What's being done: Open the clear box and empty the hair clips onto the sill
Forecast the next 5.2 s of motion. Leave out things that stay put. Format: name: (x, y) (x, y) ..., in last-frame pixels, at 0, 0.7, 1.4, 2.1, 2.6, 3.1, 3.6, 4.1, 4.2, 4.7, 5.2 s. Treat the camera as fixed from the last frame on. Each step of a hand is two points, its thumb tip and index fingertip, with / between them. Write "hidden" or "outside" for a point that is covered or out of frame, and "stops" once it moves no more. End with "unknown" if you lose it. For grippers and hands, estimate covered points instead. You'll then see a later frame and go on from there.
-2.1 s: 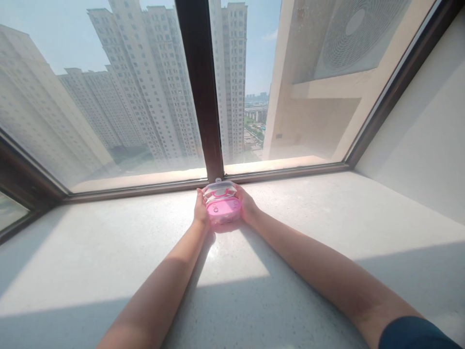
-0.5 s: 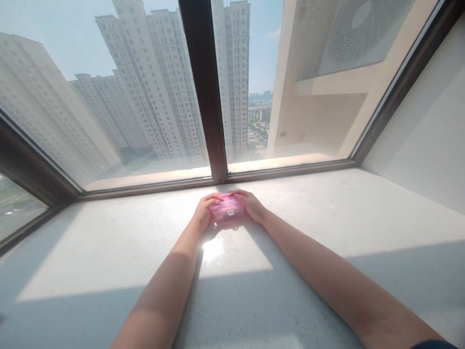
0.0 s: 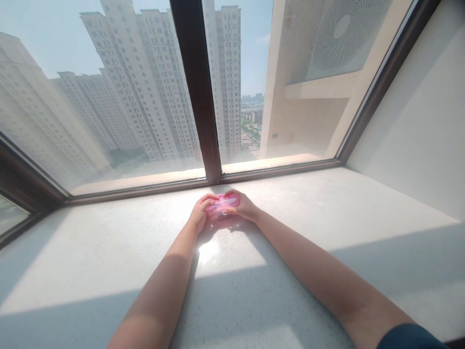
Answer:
clear plastic box with pink handle: (222, 207) (222, 207) (221, 206) (276, 177) (273, 174) (278, 179) stops
pink oval tray: (222, 205) (222, 205) (221, 204) (276, 175) (272, 173) (278, 177) stops
left hand: (215, 203)/(217, 200) (215, 203)/(218, 201) (216, 201)/(217, 192) (195, 194)/(195, 196) (202, 199)/(199, 196) (215, 204)/(199, 198) (218, 210)/(199, 198) stops
right hand: (224, 213)/(224, 198) (223, 216)/(222, 197) (228, 214)/(219, 192) (272, 184)/(283, 171) (261, 181)/(269, 165) (234, 205)/(245, 188) (233, 209)/(241, 190) (233, 210)/(242, 192) (233, 210)/(242, 192) (239, 207)/(243, 194) (240, 206)/(243, 195)

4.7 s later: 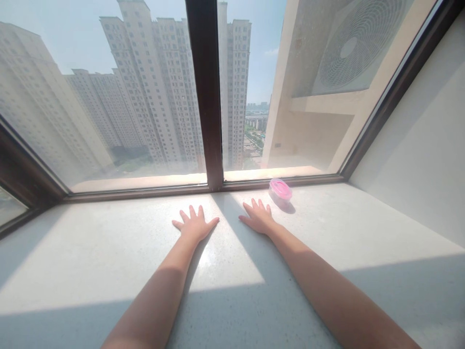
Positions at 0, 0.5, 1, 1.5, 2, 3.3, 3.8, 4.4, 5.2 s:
left hand: (217, 217)/(200, 207) (217, 217)/(200, 207) (217, 217)/(200, 207) (217, 217)/(200, 207) (217, 214)/(202, 208) (214, 212)/(213, 217) stops

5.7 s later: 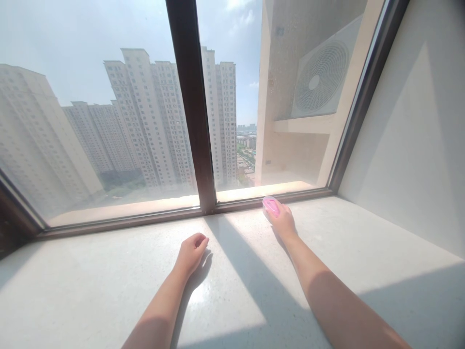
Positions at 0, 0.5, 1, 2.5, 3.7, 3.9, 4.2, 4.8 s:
clear plastic box with pink handle: (272, 207) (241, 219) (221, 243) (223, 245) (222, 247) (222, 247) (222, 248) (227, 245)
pink oval tray: (272, 206) (242, 218) (222, 237) (223, 236) hidden hidden hidden (228, 240)
left hand: (208, 239)/(207, 248) (207, 230)/(206, 230) (210, 227)/(218, 230) (230, 259)/(225, 230) (226, 258)/(227, 234) stops
right hand: (269, 210)/(274, 202) (242, 225)/(239, 212) (226, 245)/(222, 226) (222, 264)/(219, 232) (226, 246)/(220, 244) (225, 248)/(219, 244) (225, 246)/(221, 243) (227, 240)/(225, 227)

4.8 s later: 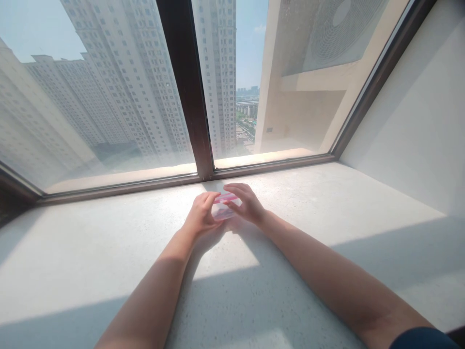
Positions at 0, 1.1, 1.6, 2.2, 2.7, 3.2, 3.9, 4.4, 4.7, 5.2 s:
clear plastic box with pink handle: (225, 207) (222, 203) (221, 204) (219, 205) stops
pink oval tray: (225, 202) (223, 199) (220, 197) (220, 202) (218, 200) (217, 202) (217, 200) (213, 195) (211, 195) (196, 204)
left hand: (223, 216)/(223, 196) (215, 206)/(212, 193) (212, 200)/(210, 194) (210, 198)/(209, 195) (203, 191)/(206, 196) (199, 188)/(205, 195) (200, 189)/(207, 194) (195, 187)/(202, 192) (195, 183)/(194, 186) (191, 197)/(192, 197)
right hand: (225, 201)/(222, 190) (228, 213)/(227, 181) (226, 204)/(230, 176) (227, 209)/(226, 181) (228, 205)/(229, 197) (227, 198)/(229, 200) (231, 194)/(226, 195) (229, 201)/(224, 203) (227, 202)/(223, 203) (219, 214)/(209, 209)

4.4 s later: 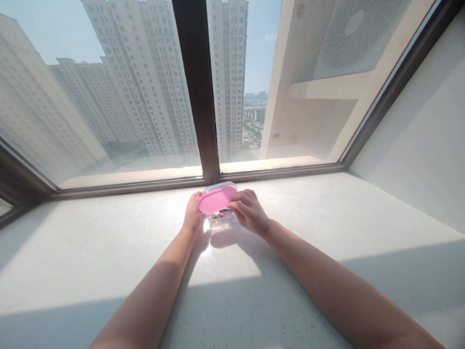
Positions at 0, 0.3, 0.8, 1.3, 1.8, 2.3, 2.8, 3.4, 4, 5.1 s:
clear plastic box with pink handle: (221, 209) (220, 210) (220, 210) (220, 210) (221, 208) (217, 196) (160, 189) (158, 202) (165, 204) (177, 201)
pink oval tray: (217, 201) (216, 200) (200, 209) (164, 223) (159, 225) stops
bunch of hair clips: (221, 214) (221, 215) (221, 215) (221, 215) (223, 214) (217, 203) (158, 197) (177, 221) stops
left hand: (200, 191)/(207, 196) (200, 187)/(199, 190) (196, 201)/(196, 201) (161, 214)/(163, 216) (178, 209)/(177, 205) (212, 213)/(211, 194) (153, 203)/(149, 181) (156, 211)/(161, 192) (149, 215)/(170, 200) (169, 210)/(175, 187)
right hand: (233, 207)/(228, 209) (231, 208)/(227, 209) (222, 220)/(213, 214) (239, 195)/(240, 189) (236, 221)/(232, 208) (227, 214)/(226, 200) (232, 211)/(230, 195) (232, 213)/(229, 197) (232, 216)/(228, 199) (230, 216)/(227, 201)

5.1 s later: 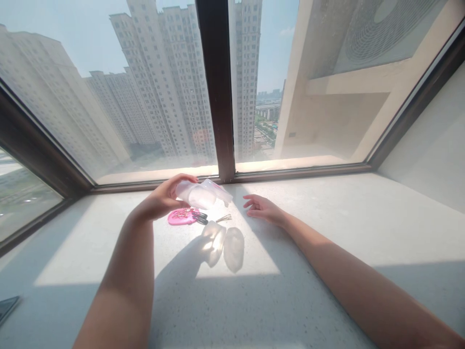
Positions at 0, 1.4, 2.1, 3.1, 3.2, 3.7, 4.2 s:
clear plastic box with pink handle: (202, 195) (207, 186) stops
left hand: (193, 204)/(197, 183) (204, 191)/(198, 191) (191, 197)/(191, 199) (215, 208)/(220, 204) (222, 208)/(225, 205) (245, 226)/(239, 233) (242, 219)/(233, 229)
right hand: (247, 214)/(244, 199) (245, 215)/(242, 200) (246, 216)/(242, 201) (247, 205)/(245, 209) (251, 200)/(251, 210) (251, 203)/(260, 213) (261, 202)/(262, 211)

